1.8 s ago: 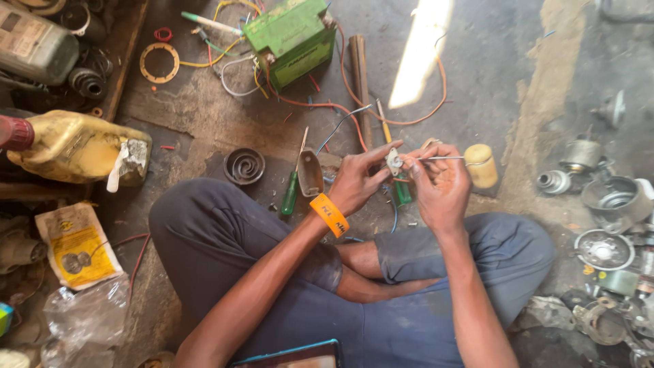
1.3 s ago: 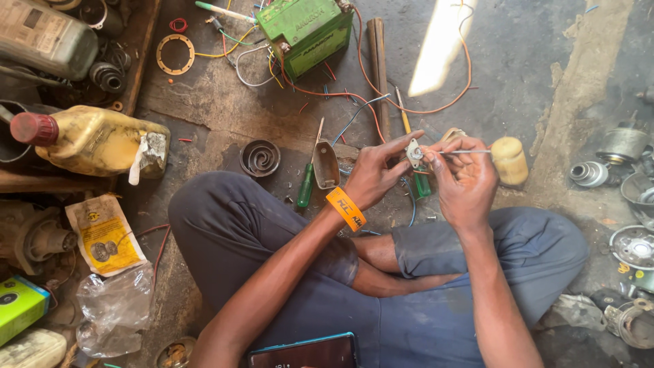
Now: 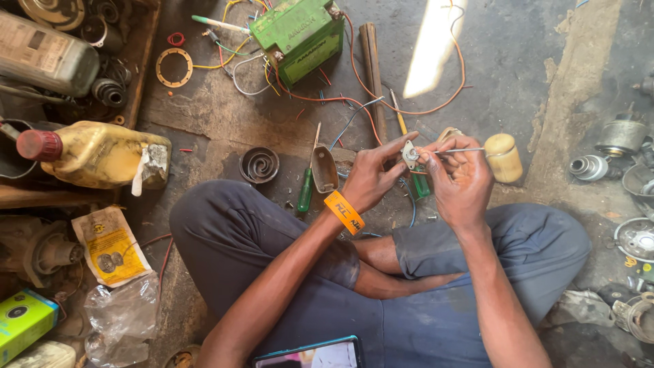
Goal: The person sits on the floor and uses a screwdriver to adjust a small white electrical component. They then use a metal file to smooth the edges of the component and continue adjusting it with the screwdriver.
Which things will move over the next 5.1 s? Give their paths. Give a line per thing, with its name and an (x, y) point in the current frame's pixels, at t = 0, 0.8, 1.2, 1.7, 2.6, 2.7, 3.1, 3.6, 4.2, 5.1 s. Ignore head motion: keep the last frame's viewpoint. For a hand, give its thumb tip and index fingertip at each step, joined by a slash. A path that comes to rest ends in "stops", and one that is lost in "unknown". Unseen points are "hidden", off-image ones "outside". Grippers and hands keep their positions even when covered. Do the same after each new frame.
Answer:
small white-metal flanged component: (410, 154) (409, 155) (409, 155) (412, 159) (412, 163) stops
left hand: (405, 164)/(415, 124) (405, 166)/(414, 127) (404, 166)/(415, 128) (407, 170)/(418, 132) (409, 175)/(420, 138) (412, 174)/(420, 136) (409, 176)/(422, 138) stops

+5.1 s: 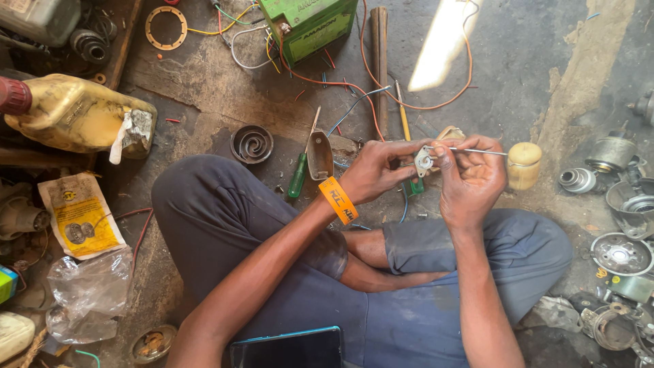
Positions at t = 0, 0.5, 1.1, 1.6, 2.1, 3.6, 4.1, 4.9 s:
yellowish float on a metal rod: (522, 165) (521, 166) (521, 165) (517, 164) (516, 161) (498, 159) (509, 161) (500, 163)
left hand: (421, 171)/(434, 137) (418, 173)/(433, 139) (418, 173)/(431, 139) (417, 172)/(430, 137) (412, 174)/(431, 137) stops
right hand: (443, 147)/(464, 144) (440, 147)/(461, 144) (441, 149)/(463, 144) (438, 149)/(457, 145) (437, 150)/(456, 145) (429, 153)/(440, 146) (434, 152)/(447, 147) (432, 149)/(444, 145)

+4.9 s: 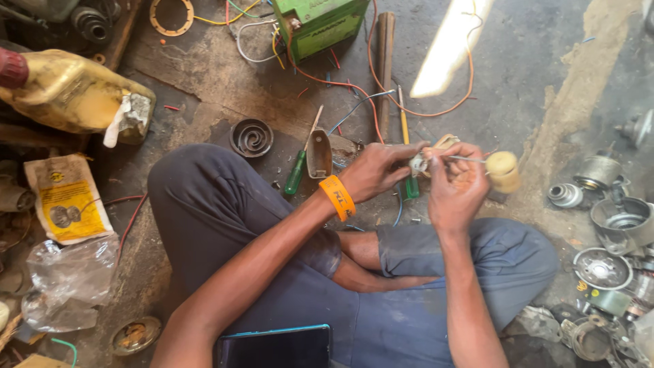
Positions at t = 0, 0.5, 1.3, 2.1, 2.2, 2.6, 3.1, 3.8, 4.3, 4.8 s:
small white-metal flanged component: (418, 165) (423, 163) (430, 164) (433, 156) (429, 157) (424, 142) (394, 162) (420, 184) (435, 196) (428, 183)
yellowish float on a metal rod: (502, 171) (512, 169) (521, 168) (528, 164) (522, 166) (532, 155) (452, 152) (573, 159) (637, 244) (605, 236)
left hand: (412, 173)/(428, 140) (416, 171)/(432, 136) (424, 172)/(442, 136) (426, 167)/(449, 129) (420, 169)/(442, 130) (426, 155)/(442, 121) (399, 187)/(437, 158) (414, 199)/(443, 156) (423, 213)/(458, 158) (419, 198)/(449, 146)
right hand: (436, 153)/(448, 150) (440, 154)/(455, 150) (446, 151)/(464, 148) (451, 151)/(467, 148) (452, 149)/(468, 146) (482, 157)/(492, 151) (410, 177)/(411, 166) (476, 158)/(486, 155) (470, 203)/(493, 204) (462, 188)/(485, 188)

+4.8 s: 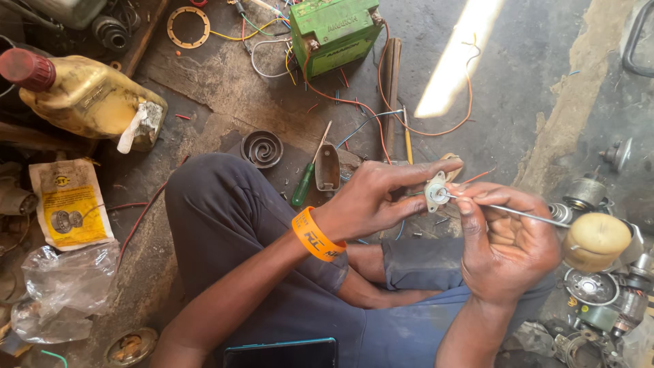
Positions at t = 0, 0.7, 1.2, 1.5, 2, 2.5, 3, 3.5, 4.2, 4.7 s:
yellowish float on a metal rod: (594, 241) (588, 238) (588, 234) (586, 233) (587, 233) (585, 230) (583, 229) stops
right hand: (465, 198)/(487, 198) (464, 197)/(483, 198) (465, 193)/(484, 194) (465, 193)/(481, 194) stops

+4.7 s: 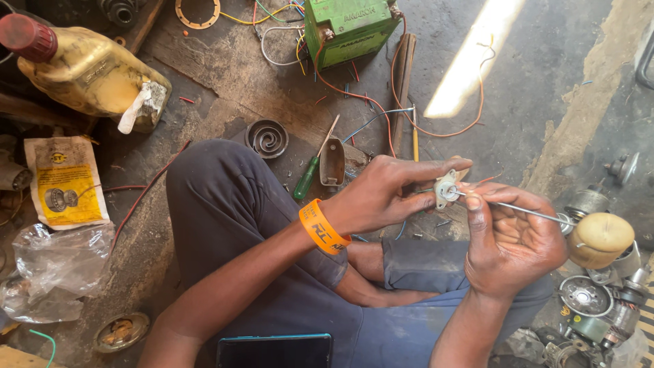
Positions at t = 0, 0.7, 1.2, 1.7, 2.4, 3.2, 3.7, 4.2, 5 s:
small white-metal flanged component: (447, 188) (445, 187) (444, 187) (440, 176) (428, 297) (435, 231) (410, 164) stops
yellowish float on a metal rod: (598, 239) (592, 239) (592, 238) (588, 207) outside (608, 291) (507, 188) (509, 197) (505, 196)
left hand: (433, 202)/(467, 158) (432, 200)/(468, 154) (432, 198)/(470, 153) (428, 188)/(455, 148) (434, 314)/(455, 268) (419, 242)/(449, 201) (406, 175)/(421, 141) (401, 177)/(420, 139) (401, 179)/(422, 141)
right hand: (476, 192)/(493, 197) (475, 190)/(490, 193) (475, 188)/(490, 193) (496, 191)/(506, 184) (527, 338)/(526, 326) (469, 241)/(484, 237) (435, 170)/(443, 165) stops

